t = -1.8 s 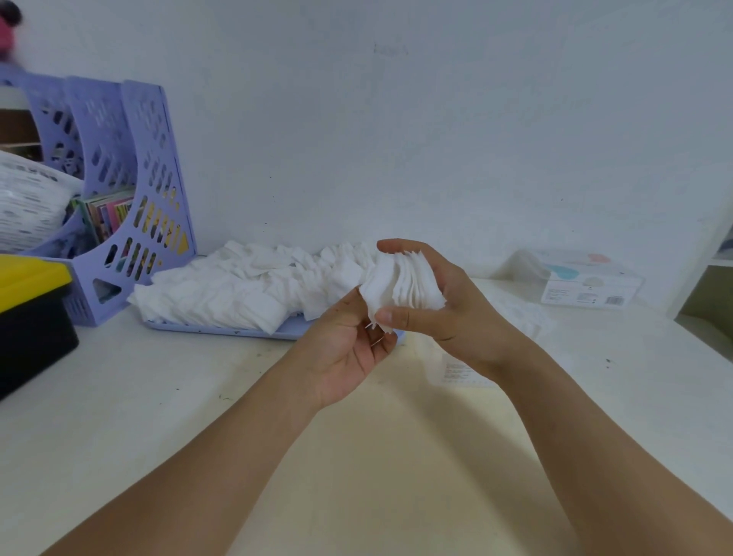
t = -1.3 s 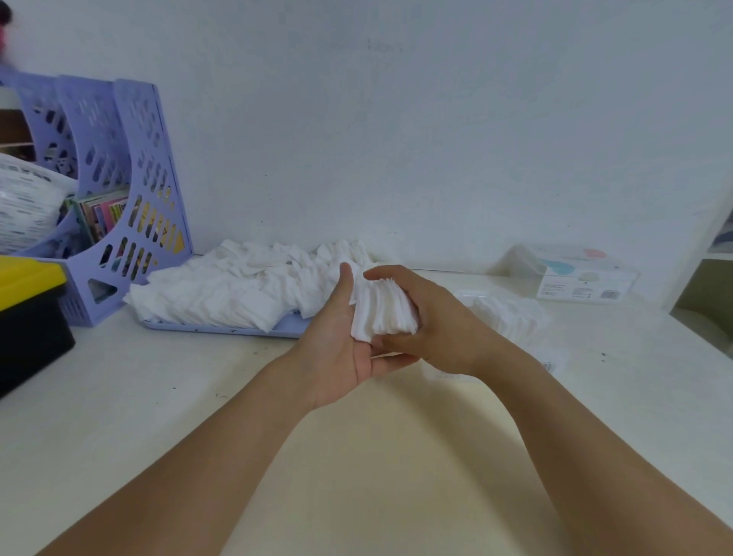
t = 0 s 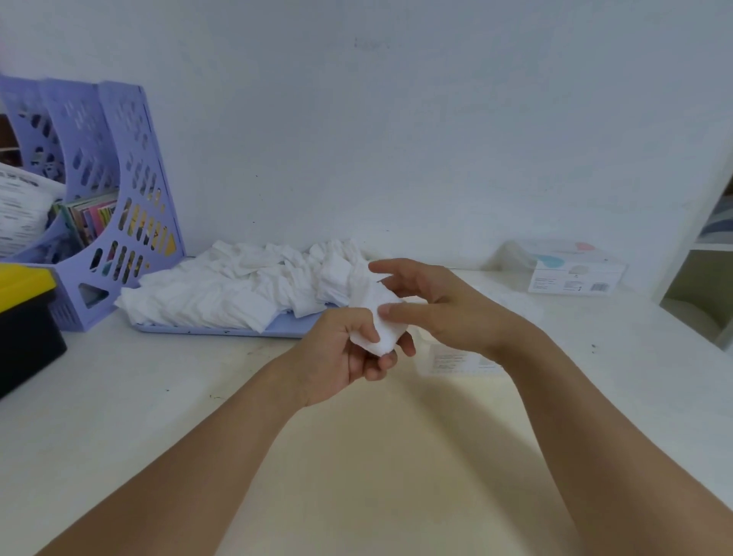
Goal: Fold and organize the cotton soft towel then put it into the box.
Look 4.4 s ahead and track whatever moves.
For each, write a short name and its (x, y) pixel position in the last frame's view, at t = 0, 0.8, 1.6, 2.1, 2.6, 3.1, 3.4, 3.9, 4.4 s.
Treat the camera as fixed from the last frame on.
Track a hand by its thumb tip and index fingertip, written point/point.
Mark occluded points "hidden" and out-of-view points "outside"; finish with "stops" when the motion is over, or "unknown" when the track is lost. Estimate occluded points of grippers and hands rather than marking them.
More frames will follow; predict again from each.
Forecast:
stack of white cotton pads: (378, 314) (392, 290) (449, 318) (453, 320) hidden hidden hidden hidden hidden
stack of white cotton pads: hidden hidden hidden hidden hidden (237, 303) (230, 304) (223, 296) (323, 264)
left hand: (380, 339)/(413, 320) (382, 286)/(392, 285) (435, 352)/(421, 350) (433, 348)/(418, 350) (236, 294)/(248, 261) (205, 318)/(220, 285) (191, 313)/(205, 279) (187, 310)/(187, 281) (258, 223)/(282, 243)
right hand: (382, 309)/(370, 271) (400, 282)/(402, 261) (441, 312)/(455, 284) (449, 327)/(460, 288) (319, 316)/(318, 309) (219, 328)/(257, 319) (219, 320)/(251, 320) (231, 308)/(244, 310) (327, 248)/(320, 261)

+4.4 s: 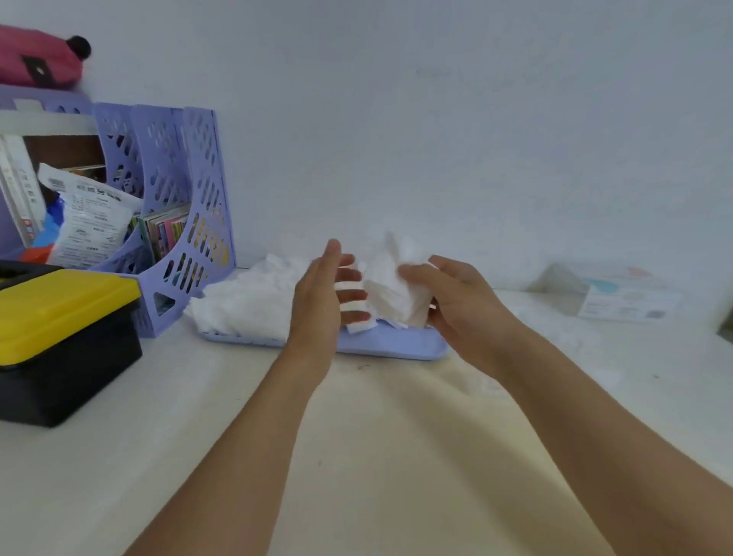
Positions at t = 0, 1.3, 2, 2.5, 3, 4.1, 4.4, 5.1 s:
stack of white cotton pads: (396, 284) (466, 305) (472, 314) (470, 316) (465, 314) (478, 297) (469, 317) (467, 315)
left hand: (338, 244)/(355, 262) (435, 318)/(446, 316) (451, 320)/(465, 319) (448, 321)/(464, 319) (456, 326)/(464, 313) (458, 330)/(459, 319) (471, 326)/(473, 315) (463, 316)/(469, 316)
right hand: (402, 270)/(392, 281) (490, 287)/(481, 283) (485, 296)/(476, 290) (483, 301)/(473, 297) (481, 296)/(479, 295) (502, 277)/(493, 282) (484, 295)/(489, 310) (486, 291)/(479, 278)

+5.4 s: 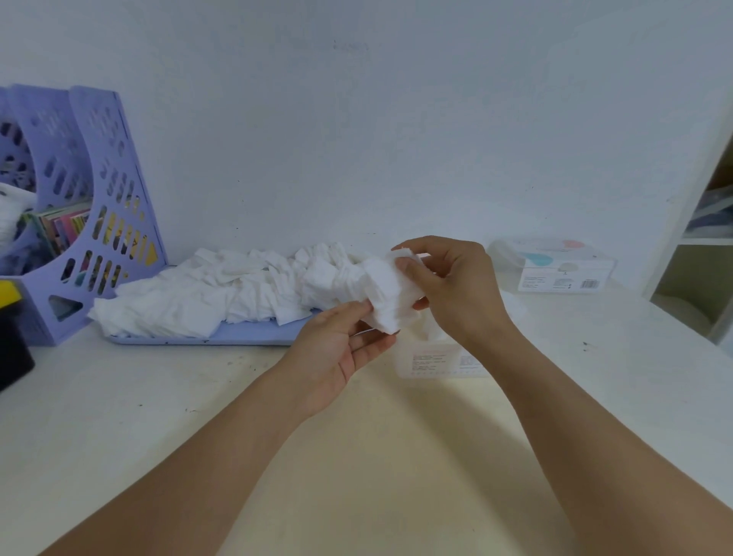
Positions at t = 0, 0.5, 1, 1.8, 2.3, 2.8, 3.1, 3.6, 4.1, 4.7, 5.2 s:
stack of white cotton pads: (388, 291) (388, 297) (381, 299) (363, 306) (377, 317) (374, 326) (368, 305) (360, 317) (358, 318) (365, 315) (371, 314)
left hand: (373, 301)/(386, 297) (374, 305)/(387, 303) (358, 289)/(384, 289) (363, 297)/(386, 279) (378, 267)/(417, 313) (376, 272)/(418, 292) (369, 269)/(400, 279) (384, 301)/(401, 296) (367, 275)/(388, 287) (364, 257)/(384, 284) (384, 326)/(352, 252)
right hand: (407, 260)/(396, 255) (394, 271)/(400, 281) (391, 277)/(386, 263) (330, 308)/(333, 268) (373, 258)/(351, 288) (332, 306)/(353, 245) (343, 342)/(347, 271) (340, 369)/(335, 265) (351, 354)/(335, 275) (341, 357)/(332, 268) (371, 307)/(356, 269)

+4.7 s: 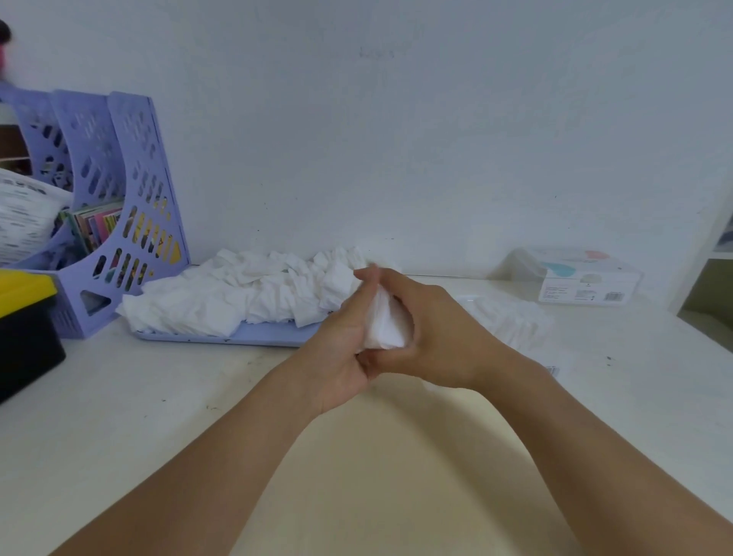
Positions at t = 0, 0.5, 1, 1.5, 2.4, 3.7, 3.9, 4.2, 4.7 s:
stack of white cotton pads: (386, 320) (392, 319) (444, 322) (442, 339) (444, 348) hidden hidden hidden hidden
stack of white cotton pads: hidden hidden hidden hidden hidden (182, 306) (170, 305) (160, 304) (235, 248)
left hand: (388, 262)/(405, 290) (405, 331)/(374, 256) (445, 361)/(437, 348) (441, 359)/(431, 355) (436, 355)/(428, 351) (131, 298)/(107, 294) (146, 306)/(134, 298) (147, 315)/(135, 289) (145, 318)/(124, 298)
right hand: (362, 362)/(354, 273) (393, 312)/(378, 274) (441, 304)/(466, 305) (420, 334)/(422, 335) (434, 331)/(430, 325) (163, 339)/(218, 311) (143, 326)/(201, 312) (171, 315)/(196, 301) (246, 254)/(246, 249)

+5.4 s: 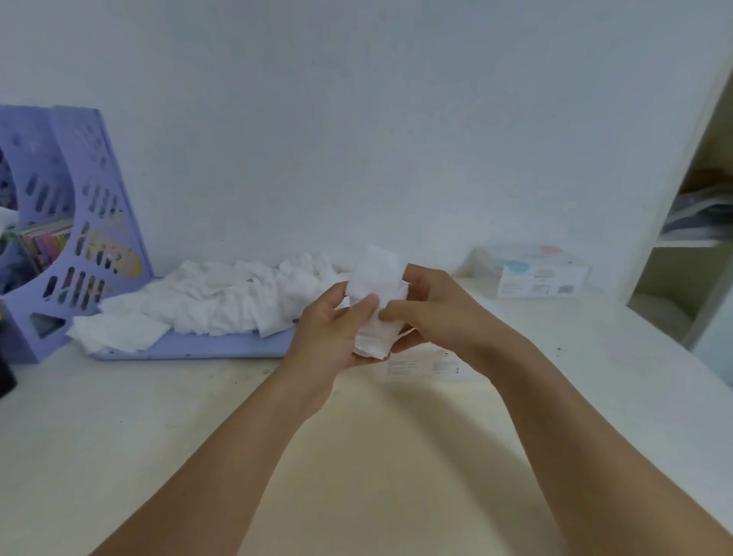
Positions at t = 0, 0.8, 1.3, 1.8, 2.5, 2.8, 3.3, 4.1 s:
stack of white cotton pads: (377, 300) (375, 305) (379, 315) (375, 320) (372, 323) (378, 317) (376, 322) (374, 321)
left hand: (376, 298)/(381, 287) (374, 315)/(375, 281) (376, 311)/(388, 290) (356, 298)/(376, 295) (357, 295)/(379, 294) (371, 297)/(382, 300) (358, 295)/(375, 294) (359, 296)/(376, 296)
right hand: (383, 309)/(364, 290) (386, 293)/(389, 303) (386, 310)/(381, 281) (384, 311)/(385, 290) (390, 300)/(378, 293) (385, 300)/(378, 271) (389, 292)/(384, 286) (384, 297)/(379, 284)

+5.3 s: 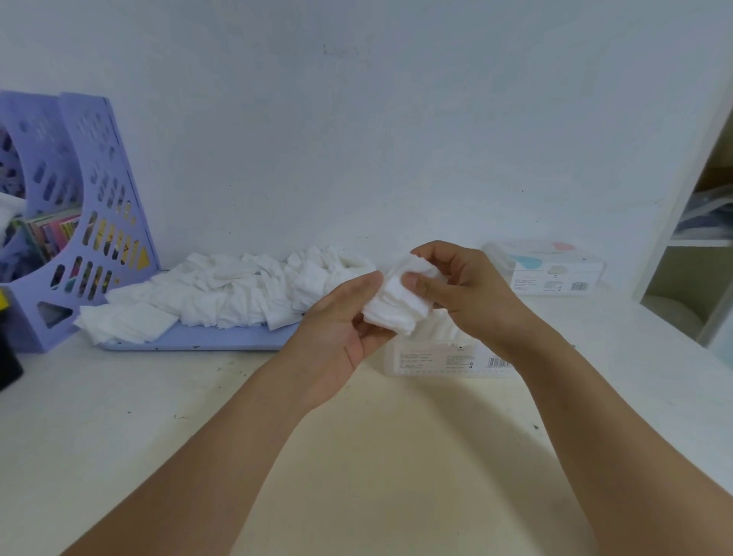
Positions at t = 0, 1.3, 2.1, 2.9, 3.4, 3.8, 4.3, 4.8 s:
stack of white cotton pads: (402, 296) (349, 304) (379, 295) (376, 318) (364, 307) (380, 322) (372, 312) (384, 282)
left hand: (387, 281)/(389, 278) (354, 289)/(362, 282) (362, 272)/(402, 275) (383, 272)/(404, 286) (367, 260)/(392, 275) (396, 288)/(412, 293) (402, 302)/(412, 286) (382, 278)/(366, 249)
right hand: (408, 279)/(404, 274) (356, 281)/(342, 275) (349, 321)/(354, 253) (353, 335)/(355, 259) (371, 272)/(380, 313) (352, 361)/(345, 262) (338, 354)/(353, 245) (370, 273)/(387, 245)

